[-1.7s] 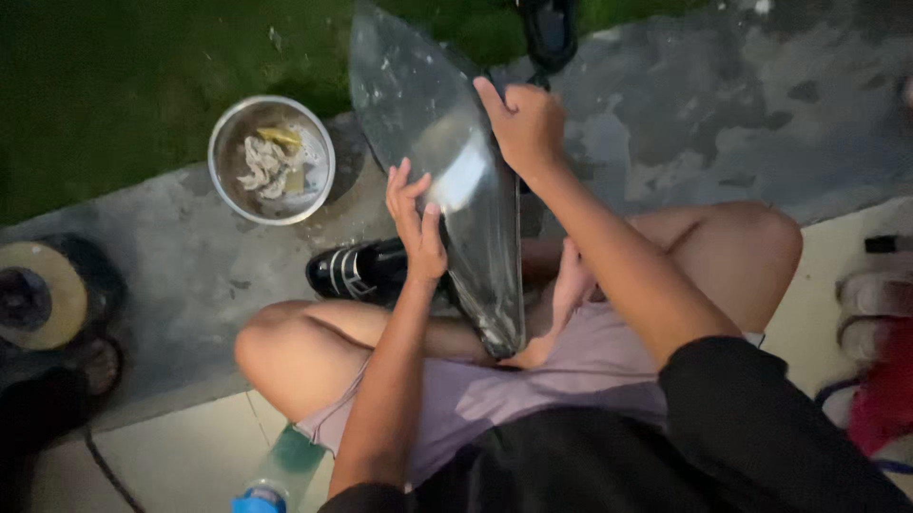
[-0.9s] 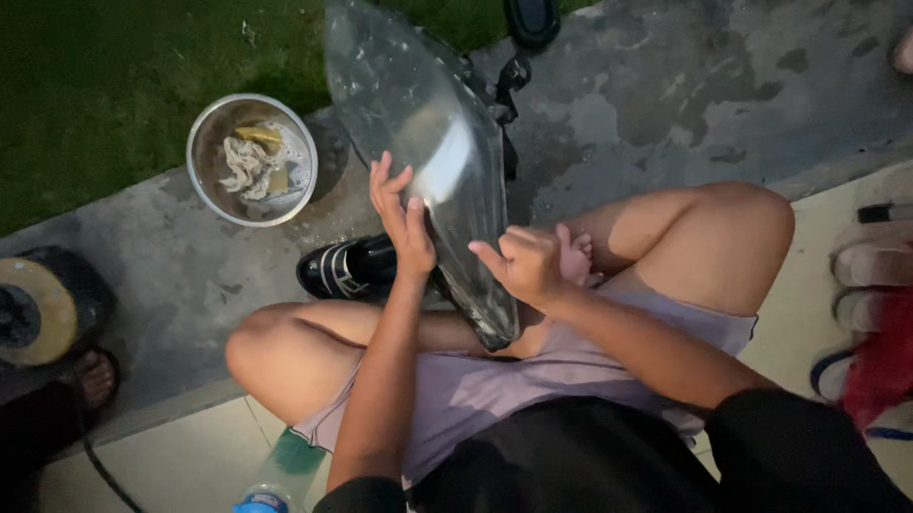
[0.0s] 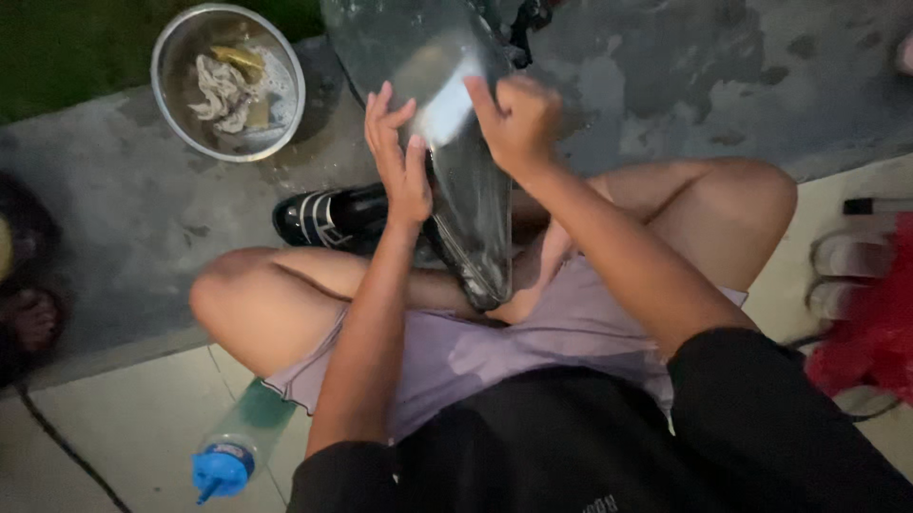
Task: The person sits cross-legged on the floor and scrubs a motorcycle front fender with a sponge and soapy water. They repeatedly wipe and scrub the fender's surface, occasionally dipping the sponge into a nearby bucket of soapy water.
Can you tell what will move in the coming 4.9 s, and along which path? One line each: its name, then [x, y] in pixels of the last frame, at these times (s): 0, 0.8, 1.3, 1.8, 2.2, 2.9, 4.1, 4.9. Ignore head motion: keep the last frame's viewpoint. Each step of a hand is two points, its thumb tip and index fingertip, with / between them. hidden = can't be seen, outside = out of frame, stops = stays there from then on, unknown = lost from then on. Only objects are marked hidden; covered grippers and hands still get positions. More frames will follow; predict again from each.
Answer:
right hand: [470, 81]/[513, 124] [458, 276]/[508, 284] [461, 277]/[507, 281] [452, 203]/[502, 219] [485, 3]/[518, 60] [494, 64]/[513, 110] [463, 171]/[506, 182] [463, 121]/[503, 137]

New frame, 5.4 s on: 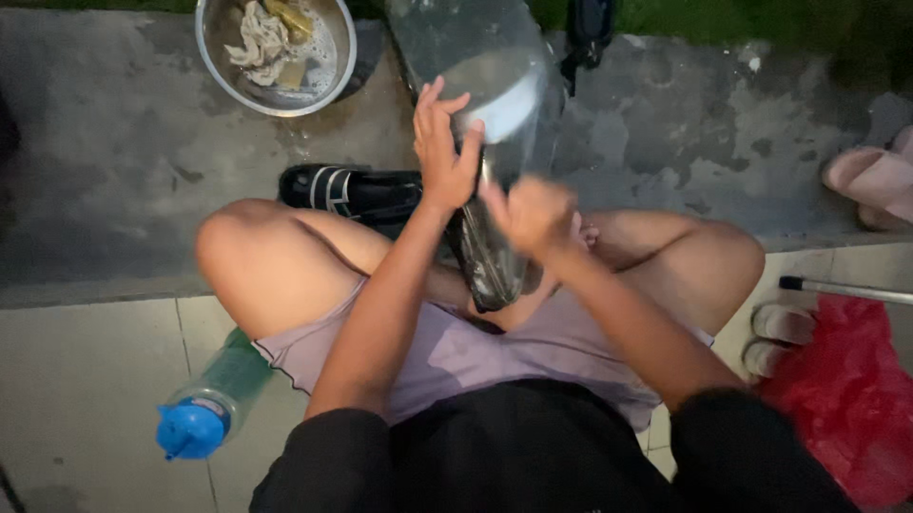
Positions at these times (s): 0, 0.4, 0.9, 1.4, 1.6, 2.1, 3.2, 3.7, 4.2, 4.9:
clear glossy motorcycle fender: [492, 114] [492, 110] [493, 106] [485, 110] [487, 109] [486, 105] [488, 104] [482, 107] stops
left hand: [474, 124]/[467, 98] [471, 120]/[468, 100] [465, 118]/[465, 96] [462, 118]/[465, 96] [458, 118]/[458, 86] [461, 119]/[453, 81] [459, 116]/[453, 80] [465, 119]/[457, 81] [466, 116]/[457, 78] [457, 116]/[454, 82]
right hand: [483, 188]/[520, 216] [470, 212]/[510, 238] [483, 172]/[518, 197] [522, 62]/[552, 116] [476, 183]/[520, 208] [465, 174]/[512, 191] [468, 153]/[522, 179] [493, 84]/[534, 118] [502, 33]/[551, 72] [470, 143]/[527, 169]

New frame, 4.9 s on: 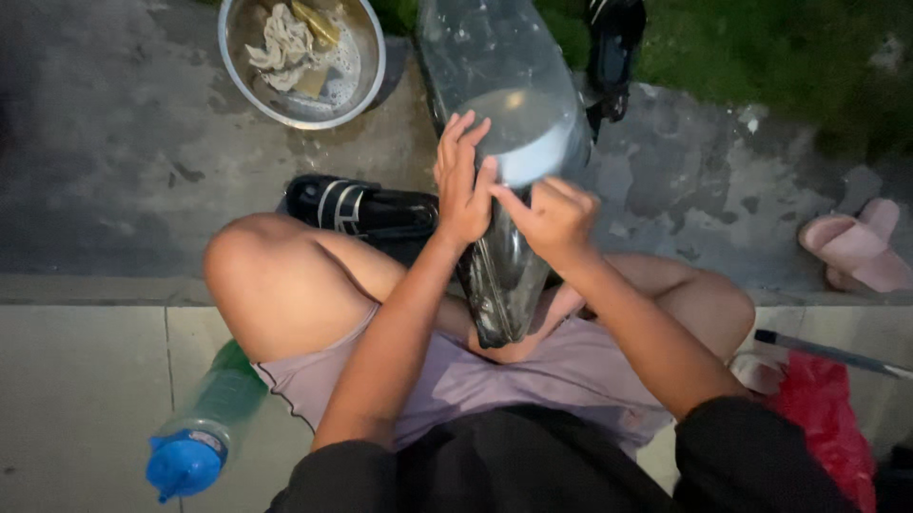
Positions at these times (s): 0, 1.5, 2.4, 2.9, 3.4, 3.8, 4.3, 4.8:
right hand: [496, 186]/[550, 220] [509, 100]/[538, 145] [525, 62]/[560, 110] [523, 79]/[559, 124] [517, 124]/[557, 161] [464, 266]/[524, 285] [498, 178]/[540, 203] [555, 51]/[587, 105]

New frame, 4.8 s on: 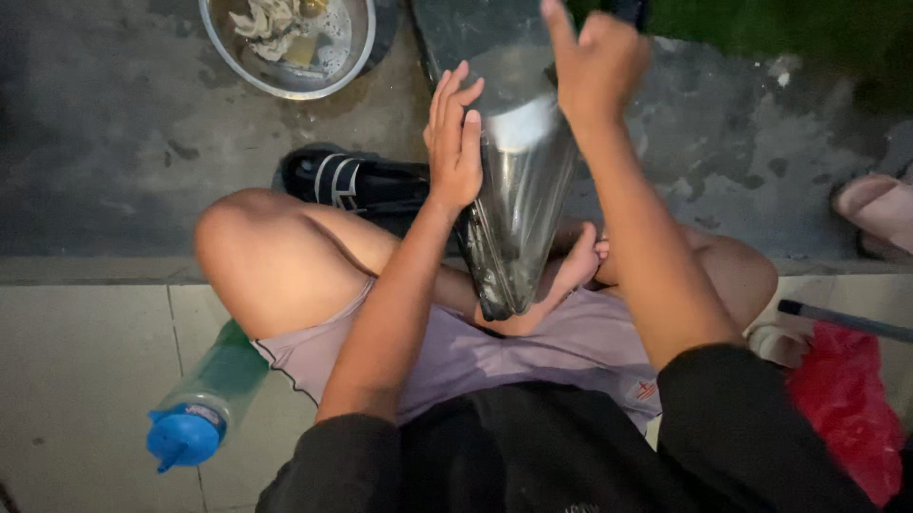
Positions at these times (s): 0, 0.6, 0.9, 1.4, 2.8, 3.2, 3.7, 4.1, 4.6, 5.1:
right hand: [550, 3]/[587, 63] [550, 10]/[586, 68] [483, 160]/[543, 182] [466, 211]/[527, 237] [600, 18]/[612, 74] [553, 144]/[583, 163] [538, 189]/[573, 211] [510, 187]/[532, 164] [529, 38]/[569, 93] [524, 13]/[549, 56]

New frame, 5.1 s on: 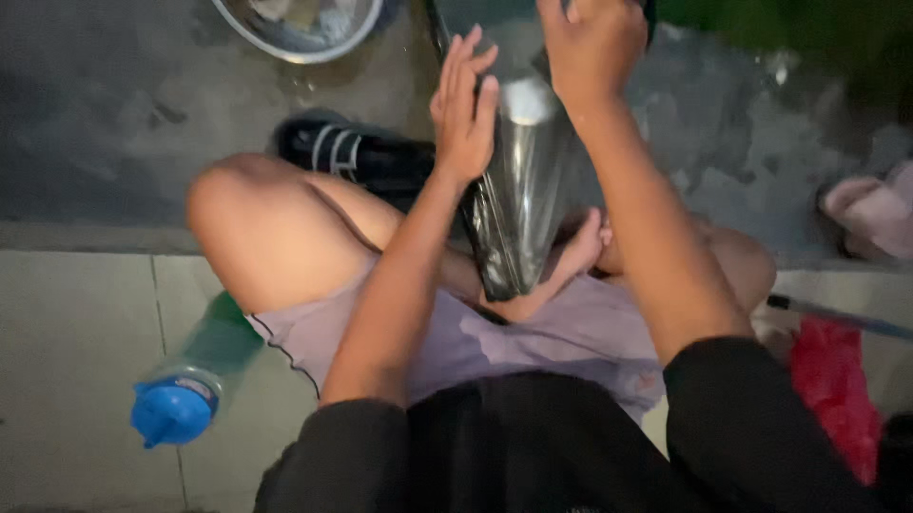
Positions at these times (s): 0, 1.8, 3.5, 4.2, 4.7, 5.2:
clear glossy motorcycle fender: [522, 97] [523, 97] [531, 97] [533, 89] [532, 78] [530, 81]
right hand: outside/[569, 27] [549, 44]/[583, 100] [588, 6]/[613, 68] [497, 154]/[548, 188] [539, 111]/[571, 151] [569, 76]/[595, 118]

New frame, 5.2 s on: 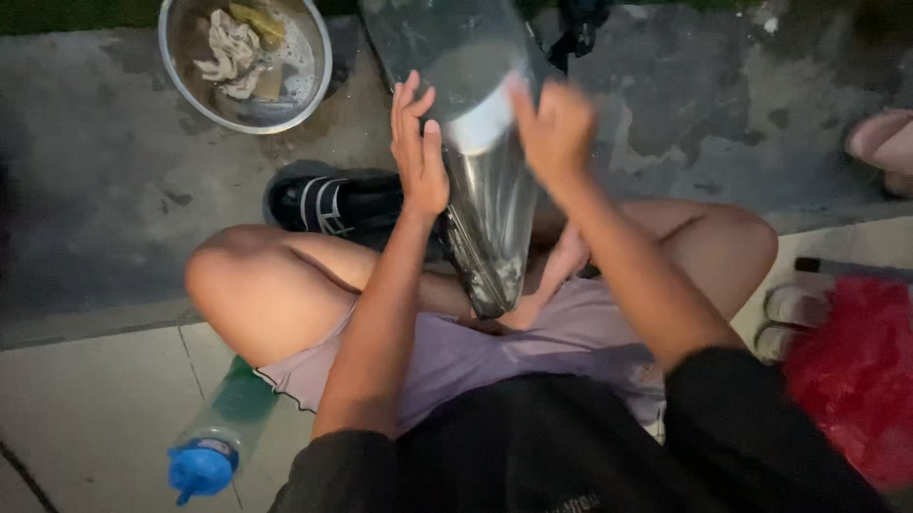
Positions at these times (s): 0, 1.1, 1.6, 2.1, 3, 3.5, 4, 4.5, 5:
clear glossy motorcycle fender: [468, 117] [486, 114] [481, 122] [480, 130] [487, 145] [484, 138] [478, 130] stops
right hand: [508, 101]/[545, 135] [510, 167]/[540, 203] [535, 46]/[563, 99] [549, 28]/[572, 71] [493, 172]/[538, 205] [489, 122]/[535, 156] [473, 146]/[518, 163] [457, 145]/[506, 169] [446, 144]/[506, 166]

